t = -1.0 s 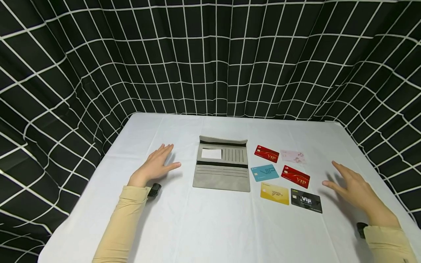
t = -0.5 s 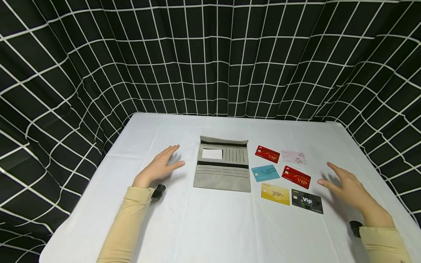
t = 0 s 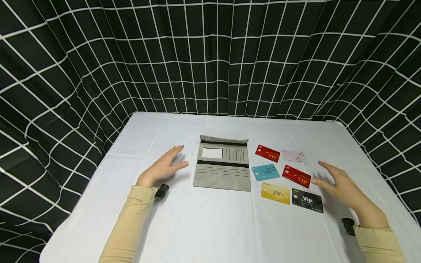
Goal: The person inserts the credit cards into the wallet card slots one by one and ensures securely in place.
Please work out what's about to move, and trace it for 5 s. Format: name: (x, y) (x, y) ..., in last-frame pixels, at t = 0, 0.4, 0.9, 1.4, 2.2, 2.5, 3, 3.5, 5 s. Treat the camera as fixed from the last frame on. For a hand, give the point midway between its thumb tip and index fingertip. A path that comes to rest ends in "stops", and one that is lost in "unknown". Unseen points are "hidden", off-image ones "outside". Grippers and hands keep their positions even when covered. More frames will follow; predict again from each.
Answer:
right hand: (320, 170) (312, 171) (302, 176) (294, 181) (287, 186) (285, 188) (285, 191) (283, 195) (286, 196)

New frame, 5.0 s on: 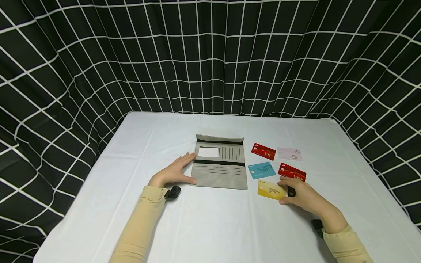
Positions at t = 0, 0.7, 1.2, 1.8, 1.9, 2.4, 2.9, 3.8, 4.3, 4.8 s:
yellow VIP card: (272, 191) (271, 191) (271, 191) (273, 190) (273, 189) (273, 191) (269, 184) (245, 161) (233, 159) (223, 156)
right hand: (282, 193) (283, 195) (283, 194) (283, 194) (282, 194) (282, 191) (281, 183) (257, 160) (245, 158) (235, 155)

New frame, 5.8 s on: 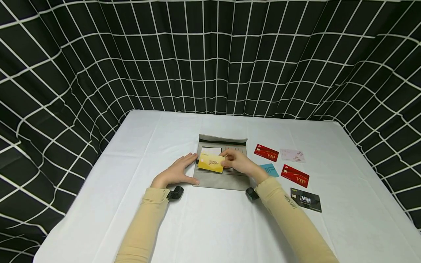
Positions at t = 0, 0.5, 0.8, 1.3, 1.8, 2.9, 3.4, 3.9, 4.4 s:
right hand: (224, 161) (222, 161) (222, 162) (221, 162) (219, 164) (218, 168) (216, 173) stops

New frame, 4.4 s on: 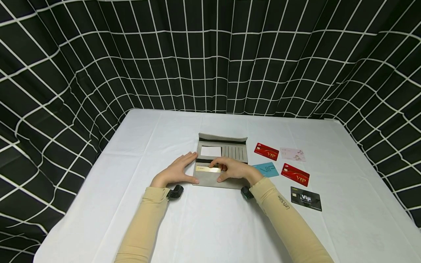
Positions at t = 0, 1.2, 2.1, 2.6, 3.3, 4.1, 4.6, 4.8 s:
right hand: (217, 174) (216, 175) (217, 174) (217, 174) (227, 164) (267, 160) (275, 165) (275, 167)

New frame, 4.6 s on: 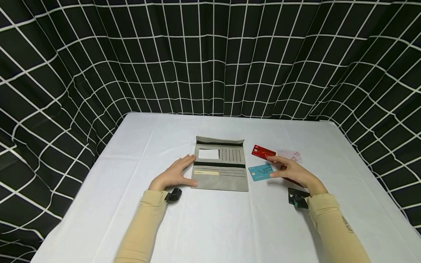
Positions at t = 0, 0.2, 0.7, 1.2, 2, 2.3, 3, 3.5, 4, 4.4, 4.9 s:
light blue VIP card: (262, 172) (262, 172) (262, 172) (262, 172) (263, 172) (264, 172) (262, 171) (262, 165) (250, 164) (241, 160) (231, 157)
right hand: (272, 167) (273, 168) (271, 170) (272, 170) (272, 172) (273, 172) (270, 170) (270, 164) (258, 162) (250, 158) (240, 154)

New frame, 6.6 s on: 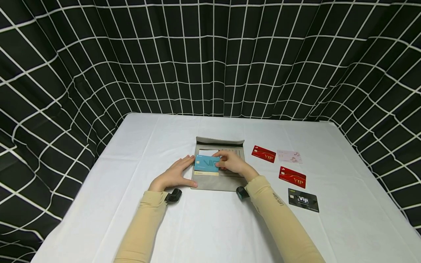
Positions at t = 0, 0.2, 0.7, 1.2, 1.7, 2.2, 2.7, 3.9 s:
right hand: (217, 161) (217, 162) (217, 162) (215, 162) (215, 162) (215, 164) (215, 168) (214, 176)

